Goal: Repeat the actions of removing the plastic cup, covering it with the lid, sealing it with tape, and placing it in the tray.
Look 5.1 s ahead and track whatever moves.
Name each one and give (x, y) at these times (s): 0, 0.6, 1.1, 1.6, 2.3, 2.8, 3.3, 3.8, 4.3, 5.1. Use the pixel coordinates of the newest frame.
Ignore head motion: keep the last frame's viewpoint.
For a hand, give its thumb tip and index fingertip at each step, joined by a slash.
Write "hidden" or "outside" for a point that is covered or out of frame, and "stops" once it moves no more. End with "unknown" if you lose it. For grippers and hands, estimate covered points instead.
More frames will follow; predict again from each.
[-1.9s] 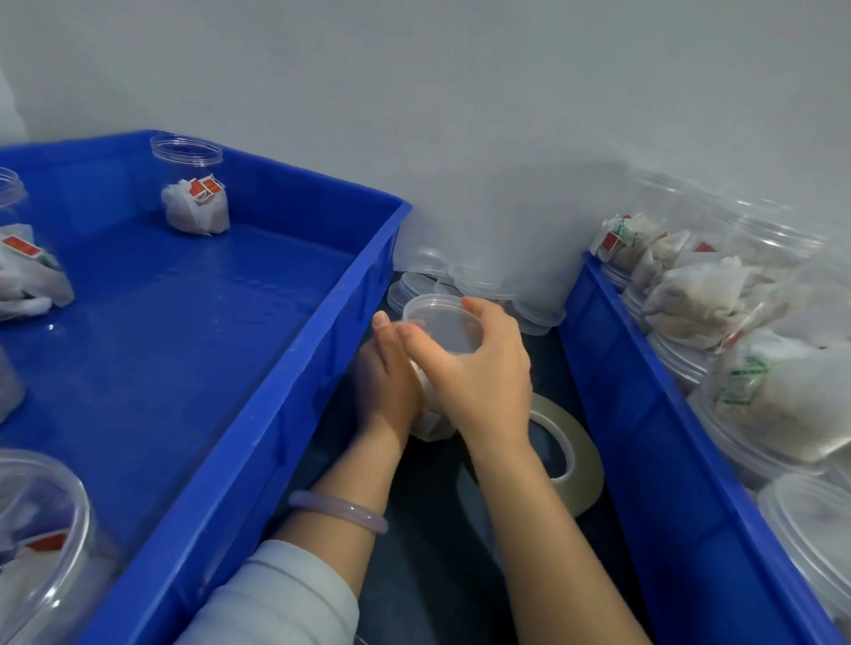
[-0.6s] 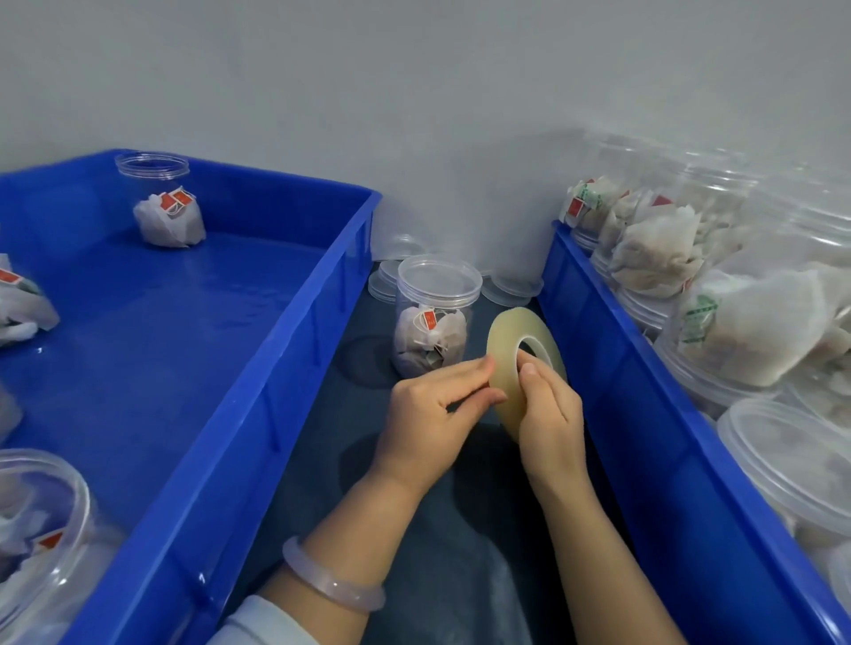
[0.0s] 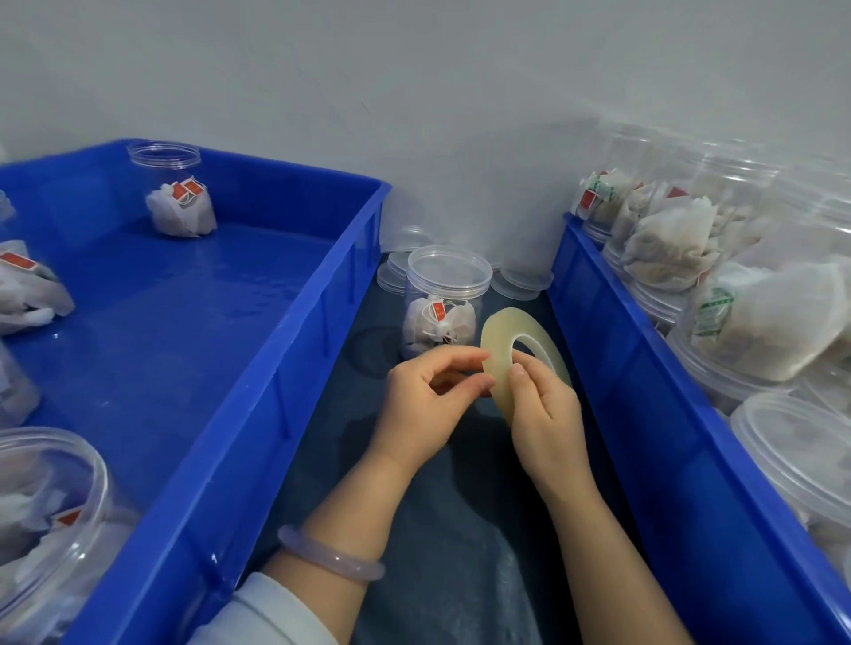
clear lidded plastic cup of tea bags: (444, 306) (444, 306) (444, 306) (444, 306) (444, 306) (444, 306) (447, 295) (442, 299) (435, 309) (436, 330)
roll of yellowish clear tape: (525, 370) (530, 374) (529, 375) (523, 374) (532, 377) (556, 305) (511, 304) (508, 304) (520, 340) (535, 349)
left hand: (486, 378)/(491, 355) (479, 381)/(483, 372) (483, 382)/(481, 378) (460, 364)/(470, 373) (457, 357)/(463, 362) (472, 299)/(469, 301) (492, 329)/(447, 261) (489, 315)/(444, 270) (462, 302)/(417, 262) (446, 295)/(429, 268)
right hand: (512, 362)/(487, 365) (507, 369)/(482, 365) (506, 372)/(488, 350) (469, 393)/(481, 334) (474, 375)/(490, 319) (486, 301)/(481, 304) (475, 303)/(474, 304) (471, 302)/(474, 304) (467, 325)/(467, 312) (477, 300)/(491, 277)

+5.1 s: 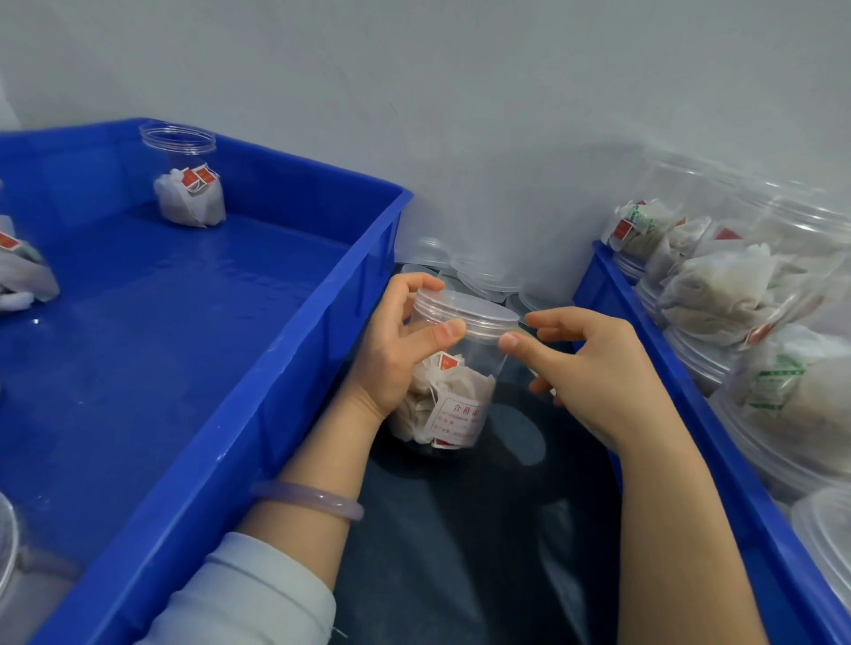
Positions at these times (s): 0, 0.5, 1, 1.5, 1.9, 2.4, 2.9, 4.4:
clear lidded plastic cup of tea bags: (452, 371) (458, 364) (440, 353) (436, 361) (438, 373) (453, 366) (448, 354) (446, 359)
roll of yellowish clear tape: (565, 408) (582, 423) (517, 408) (527, 362) (522, 357) (564, 425) (535, 427) (523, 410)
left hand: (465, 327)/(448, 292) (496, 312)/(465, 253) (431, 256)/(413, 268) (427, 255)/(425, 273) (452, 258)/(449, 287) (442, 241)/(447, 292) (443, 257)/(424, 261) (430, 264)/(420, 269)
right hand: (499, 336)/(515, 308) (491, 335)/(498, 339) (443, 347)/(478, 284) (474, 339)/(483, 308) (482, 346)/(497, 316) (494, 362)/(489, 333) (444, 391)/(462, 306) (447, 367)/(489, 285)

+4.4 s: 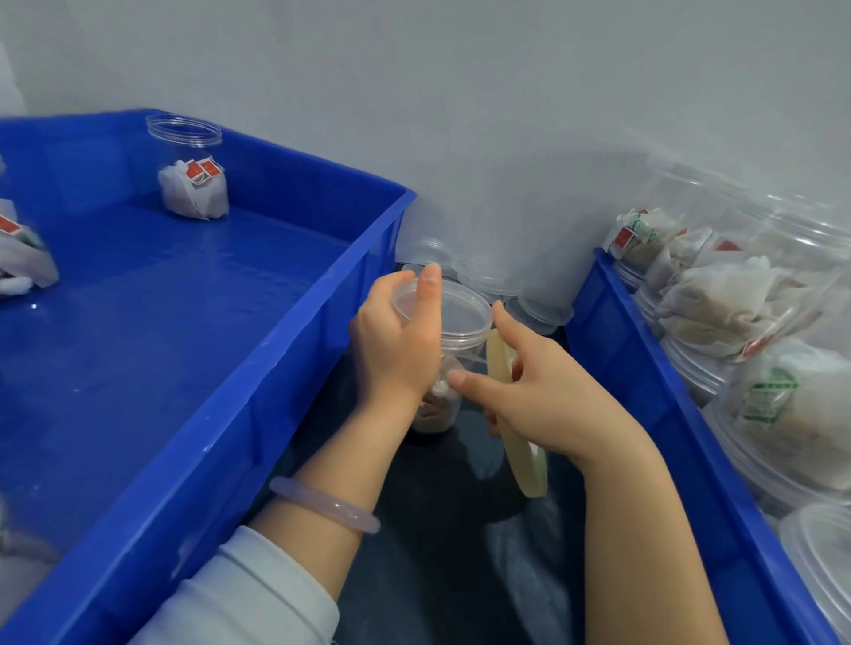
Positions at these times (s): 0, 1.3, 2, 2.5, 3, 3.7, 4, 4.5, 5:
clear lidded plastic cup of tea bags: (440, 359) (440, 378) (447, 361) (439, 364) (435, 366) (441, 357) (441, 353) (445, 364) (451, 366)
roll of yellowish clear tape: (516, 414) (537, 412) (526, 412) (543, 404) (539, 413) (534, 411) (542, 401) (535, 358) (549, 398)
left hand: (428, 264)/(419, 269) (429, 259)/(455, 290) (444, 271)/(431, 269) (426, 255)/(435, 272) (435, 260)/(447, 275) (502, 350)/(456, 290) (499, 364)/(448, 296) (498, 361)/(451, 299) (511, 352)/(454, 263)
right hand: (441, 368)/(487, 287) (463, 366)/(461, 300) (441, 378)/(454, 296) (468, 355)/(475, 299) (459, 352)/(464, 299) (471, 348)/(475, 298) (493, 357)/(503, 305) (495, 346)/(507, 313) (494, 336)/(508, 295)

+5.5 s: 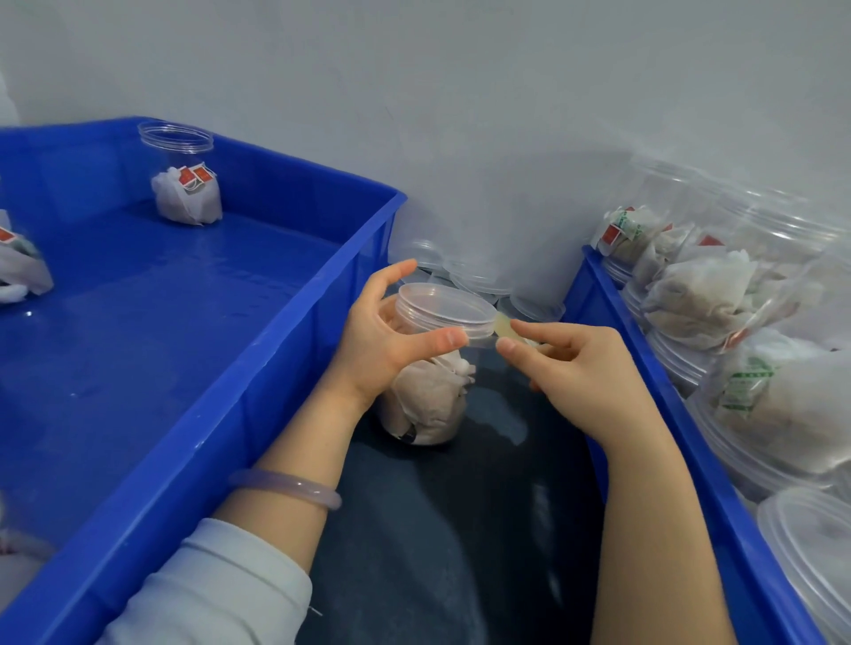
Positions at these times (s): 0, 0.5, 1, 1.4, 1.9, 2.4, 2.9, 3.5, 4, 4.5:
clear lidded plastic cup of tea bags: (432, 366) (437, 364) (429, 358) (453, 377) (438, 369) (455, 379) (459, 368) (470, 369) (461, 365) (453, 362)
roll of yellowish clear tape: (521, 346) (546, 391) (551, 408) (552, 382) (551, 396) (537, 371) (528, 368) (527, 380) (523, 384) (535, 444)
left hand: (466, 344)/(424, 263) (500, 345)/(438, 258) (481, 335)/(431, 255) (495, 346)/(453, 283) (473, 363)/(491, 264) (496, 354)/(509, 334) (495, 353)/(497, 325) (500, 367)/(507, 329) (497, 372)/(498, 340) (545, 355)/(499, 322)
right hand: (498, 338)/(501, 315) (491, 336)/(495, 318) (480, 336)/(502, 298) (495, 343)/(509, 295) (483, 368)/(495, 318) (488, 365)/(516, 346) (514, 381)/(489, 361) (514, 400)/(503, 335) (512, 399)/(515, 330) (442, 430)/(476, 379)

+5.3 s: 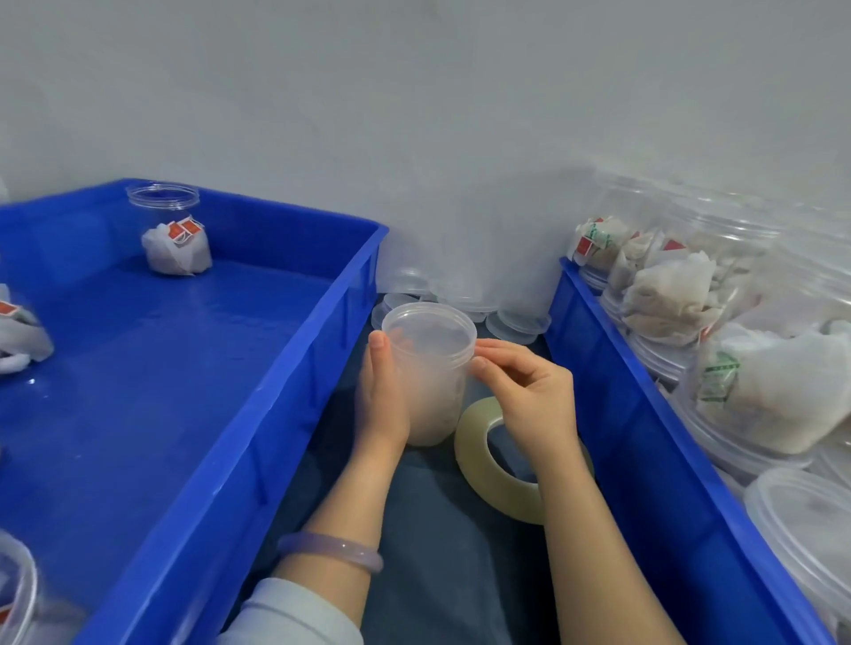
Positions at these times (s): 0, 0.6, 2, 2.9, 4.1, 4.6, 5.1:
clear lidded plastic cup of tea bags: (428, 374) (430, 375) (431, 378) (422, 390) (420, 401) stops
left hand: (371, 333)/(403, 323) (379, 330)/(408, 324) (374, 321)/(405, 323) (361, 326)/(418, 336) (368, 320)/(412, 335) (410, 294)/(436, 312) (411, 298)/(425, 314)
right hand: (471, 364)/(468, 349) (460, 374)/(479, 371) (485, 360)/(483, 362) (457, 373)/(474, 385) (482, 305)/(440, 313) (471, 309)/(432, 322) (473, 309)/(431, 331)

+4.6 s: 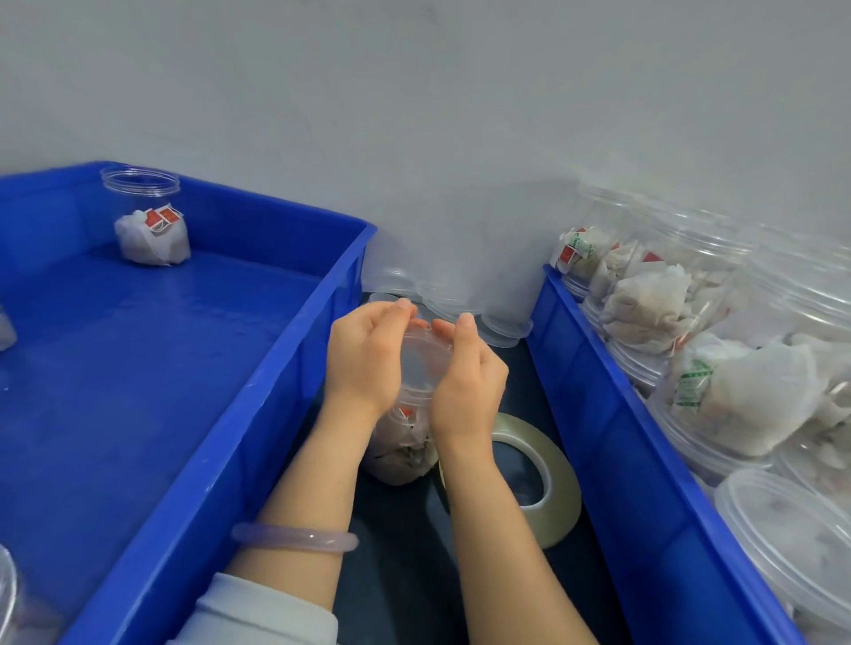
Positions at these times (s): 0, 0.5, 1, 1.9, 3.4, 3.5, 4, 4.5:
clear lidded plastic cup of tea bags: (408, 406) (410, 405) (410, 403) (404, 406) (410, 412) (418, 410) outside outside
left hand: (403, 294)/(428, 313) (404, 297)/(418, 315) (400, 298)/(420, 314) (394, 309)/(419, 313) (390, 340)/(415, 348) (392, 336)/(417, 350) outside outside
right hand: (463, 311)/(425, 322) (465, 311)/(425, 331) (453, 308)/(420, 327) (451, 334)/(432, 319) (464, 358)/(434, 337) (478, 346)/(444, 328) outside outside

